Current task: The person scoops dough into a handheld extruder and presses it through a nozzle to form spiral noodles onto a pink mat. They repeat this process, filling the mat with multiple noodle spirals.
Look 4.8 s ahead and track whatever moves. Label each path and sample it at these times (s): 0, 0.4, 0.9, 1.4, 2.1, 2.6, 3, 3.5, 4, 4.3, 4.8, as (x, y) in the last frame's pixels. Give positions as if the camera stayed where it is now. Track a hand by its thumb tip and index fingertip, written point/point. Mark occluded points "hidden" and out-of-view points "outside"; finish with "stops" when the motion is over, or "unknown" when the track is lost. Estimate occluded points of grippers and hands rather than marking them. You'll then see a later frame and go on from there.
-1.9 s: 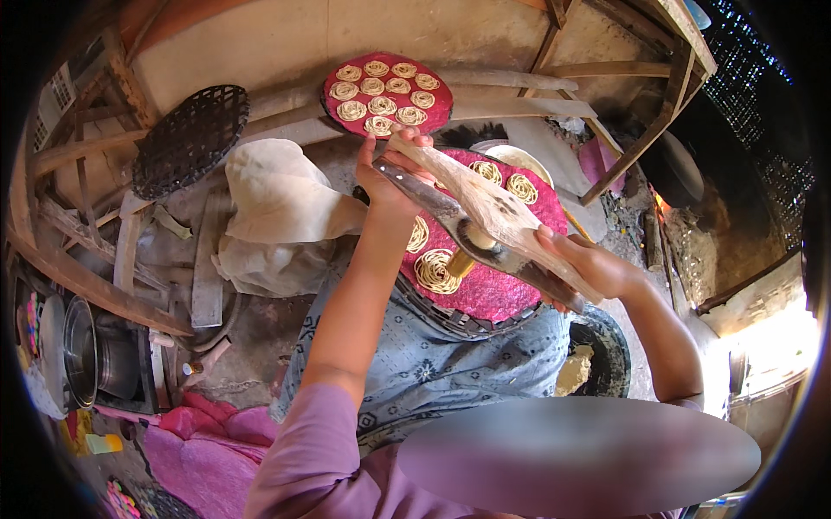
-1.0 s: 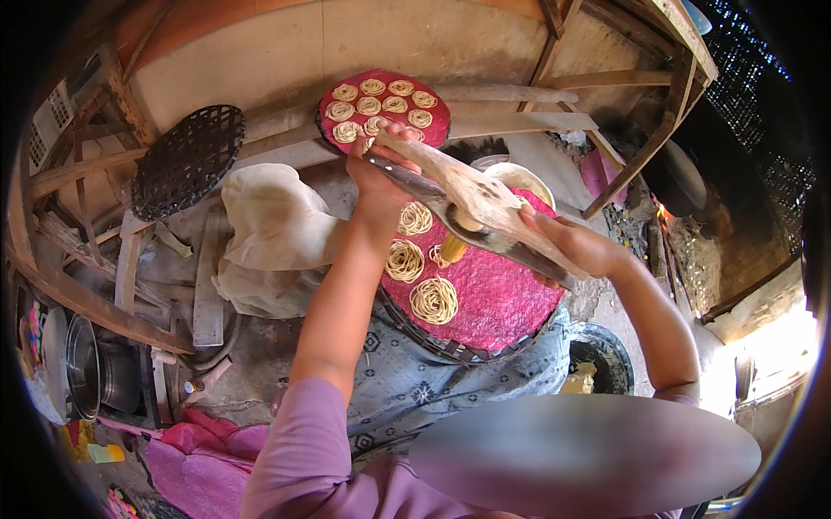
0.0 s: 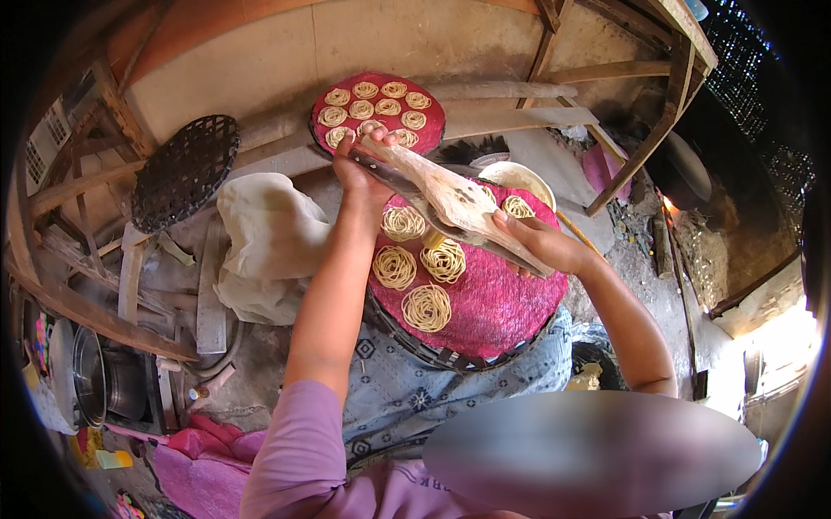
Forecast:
wooden extruder plunger: (456, 199) (493, 181) (504, 176) (500, 184) (536, 196) (539, 193) (535, 212) (540, 202) (520, 199) (525, 183) (371, 448)
metal extruder body with brass nozzle: (443, 226) (482, 208) (492, 203) (492, 209) (524, 221) (529, 222) (525, 239) (529, 229) (512, 224) (443, 141) (309, 420)
left hand: (346, 129)/(364, 132) (391, 127)/(407, 123) (397, 123)/(409, 122) (400, 128)/(414, 128) (442, 130)/(453, 133) (452, 131)/(458, 135) (451, 143)/(456, 148) (457, 131)/(462, 139) (436, 131)/(441, 140) (377, 68)/(392, 93) (255, 355)/(318, 447)
right hand: (498, 211)/(498, 254) (528, 184)/(529, 227) (538, 177)/(549, 227) (539, 187)/(546, 230) (567, 199)/(578, 247) (575, 204)/(584, 249) (576, 219)/(582, 264) (577, 215)/(579, 251) (555, 209)/(564, 238) (584, 197)/(573, 233) (467, 235)/(449, 226)

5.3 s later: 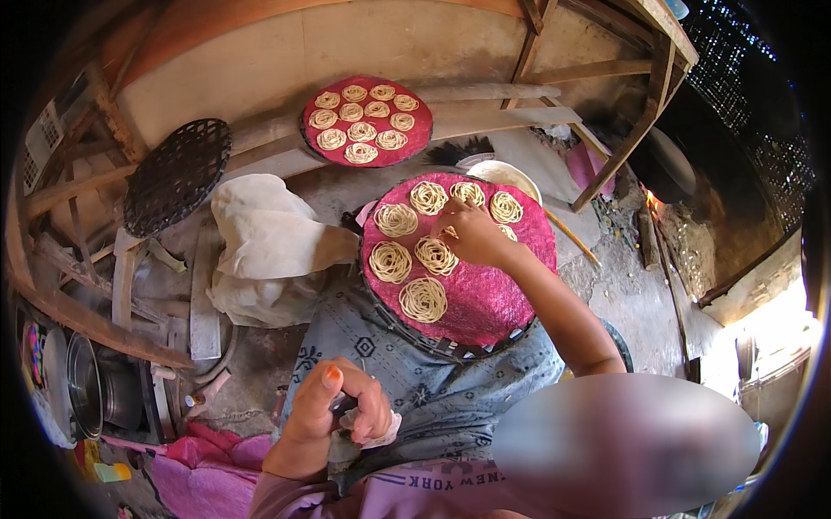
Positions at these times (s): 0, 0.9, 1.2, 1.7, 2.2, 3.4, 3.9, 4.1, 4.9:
wooden extruder plunger: (382, 427) (503, 401) (609, 396) (641, 412) (635, 357) (602, 297) (612, 294) (601, 304) (623, 281)
metal extruder body with brass nozzle: (344, 409) (404, 365) (588, 418) (584, 354) (604, 310) (617, 344) (608, 369) (621, 358) (629, 308)
dough spatula: hidden hidden hidden (593, 417) (593, 417) (590, 425) (672, 402) (675, 388) (708, 392)
scoop of dough: hidden hidden hidden hidden hidden (556, 403) (635, 383) (642, 373) (674, 380)
left hand: (316, 363)/(352, 433) (513, 430)/(528, 412) (586, 436)/(574, 443) (586, 363)/(587, 356) (609, 339)/(624, 320) (616, 344)/(625, 331) (622, 356)/(628, 353) (619, 367)/(629, 355) (632, 321)/(633, 308)
right hand: (445, 239)/(438, 236) (543, 416)/(540, 410) (631, 395)/(608, 369) (695, 367)/(693, 360) (601, 389)/(573, 391) (571, 443)/(561, 446) (651, 418)/(651, 407) (640, 413)/(650, 392) (678, 420)/(684, 402)

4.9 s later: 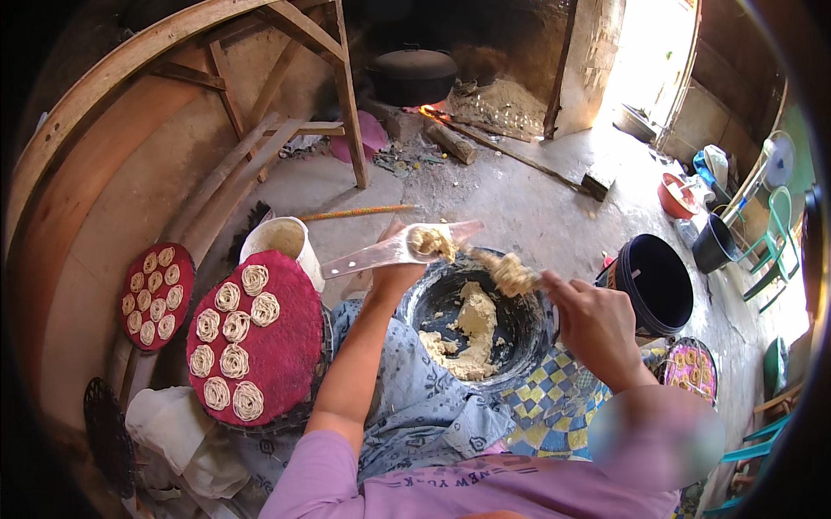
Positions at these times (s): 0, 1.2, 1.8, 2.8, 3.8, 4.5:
wooden extruder plunger: (392, 231) (367, 277) (380, 231) (301, 334) (254, 268) (225, 269)
metal extruder body with brass nozzle: (422, 243) (426, 244) (414, 245) (297, 387) (257, 330) (244, 311)
dough spatula: (522, 276) (478, 287) (486, 358) (486, 378) stops
scoop of dough: (506, 271) (469, 279) hidden hidden hidden hidden
left hand: (437, 249)/(427, 239) (436, 249)/(432, 238) (426, 247)/(417, 235) (326, 392)/(315, 371) (132, 255)/(167, 218) (147, 295)/(158, 267)
right hand: (555, 297)/(544, 276) (504, 328)/(498, 299) (504, 367)/(493, 358) (347, 397)/(312, 298) (312, 253)/(315, 326) (245, 264)/(279, 281)

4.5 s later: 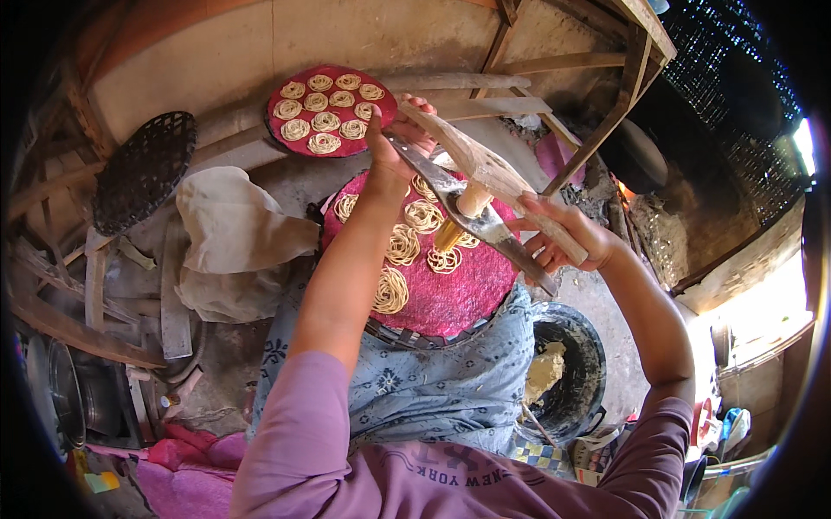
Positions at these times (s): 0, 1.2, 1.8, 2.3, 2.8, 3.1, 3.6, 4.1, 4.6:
wooden extruder plunger: (487, 173) (493, 200) (476, 232) (478, 234) (479, 252) (488, 237) (514, 233) (520, 231) (511, 237)
metal extruder body with brass nozzle: (465, 217) (476, 227) (453, 265) (455, 266) (464, 279) (463, 267) (499, 260) stops
left hand: (365, 105)/(405, 97) (401, 112)/(419, 119) (342, 137)/(375, 143) (337, 137)/(372, 145) (351, 156)/(382, 170) (359, 124)/(382, 143) (401, 136)/(427, 149) (407, 130)/(432, 144) (411, 145)/(434, 160)
right hand: (531, 195)/(510, 226) (533, 234)/(521, 258) (525, 249)/(500, 298) (528, 254)/(516, 297) (527, 272)/(513, 307) (537, 261)/(505, 297) (563, 247)/(547, 301) (566, 249)/(555, 299) (552, 254)/(540, 292)

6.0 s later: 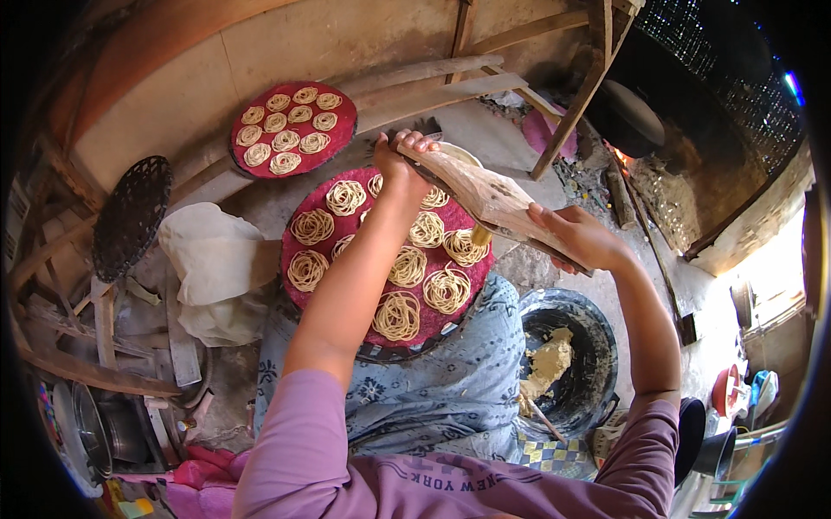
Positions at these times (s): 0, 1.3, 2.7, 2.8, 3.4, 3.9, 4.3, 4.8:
wooden extruder plunger: (495, 199) (475, 159) (304, 428) (307, 426) (302, 429) (302, 430) (306, 430) (311, 426)
metal extruder body with brass nozzle: (484, 228) (473, 188) (272, 394) (276, 395) (270, 401) (272, 401) (278, 401) (284, 400)
small noodle spiral: hidden (463, 209) (463, 209) (463, 209) (463, 209) (463, 209) (459, 213) (512, 209)
left hand: (378, 133)/(396, 143) (369, 110)/(384, 117) (147, 340)/(206, 411) (160, 344)/(218, 411) (161, 371)/(219, 425) (167, 367)/(225, 420) (177, 364)/(234, 418) (182, 359)/(237, 413)
right hand: (533, 207)/(541, 249) (511, 157)/(530, 204) (480, 187)/(474, 197) (474, 195)/(471, 196) (479, 195)/(475, 192) (480, 200)/(470, 189) (459, 216)/(459, 207) (523, 213)/(517, 206)

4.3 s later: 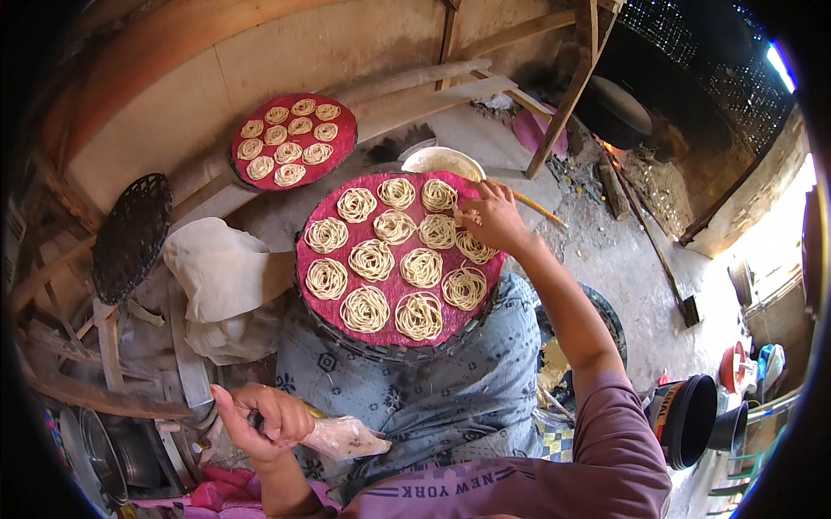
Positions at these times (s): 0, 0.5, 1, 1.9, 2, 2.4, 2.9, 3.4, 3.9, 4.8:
wooden extruder plunger: (344, 439) (348, 435) (352, 419) (607, 263) (623, 249) (665, 205) (679, 256) (667, 266) (642, 262) (593, 374)
metal extruder body with brass nozzle: (312, 413) (318, 411) (259, 379) (563, 269) (584, 257) (641, 225) (652, 270) (645, 274) (615, 274) (526, 371)
light pink round mat: hidden hidden hidden outside outside (212, 447) (429, 199) (419, 241) (400, 258) (414, 250)
small noodle spiral: (467, 214) (518, 207) hidden hidden hidden hidden hidden hidden hidden hidden
left hand: (202, 384)/(266, 435) (206, 378)/(269, 430) (192, 352)/(261, 383) outside outside (196, 426)/(174, 400) (457, 31)/outside (320, 208)/(312, 177) (310, 238)/(298, 206) (526, 371)/(513, 373)
right hand: (466, 218)/(465, 209) (528, 210)/(521, 204) (522, 379)/(489, 357) unknown

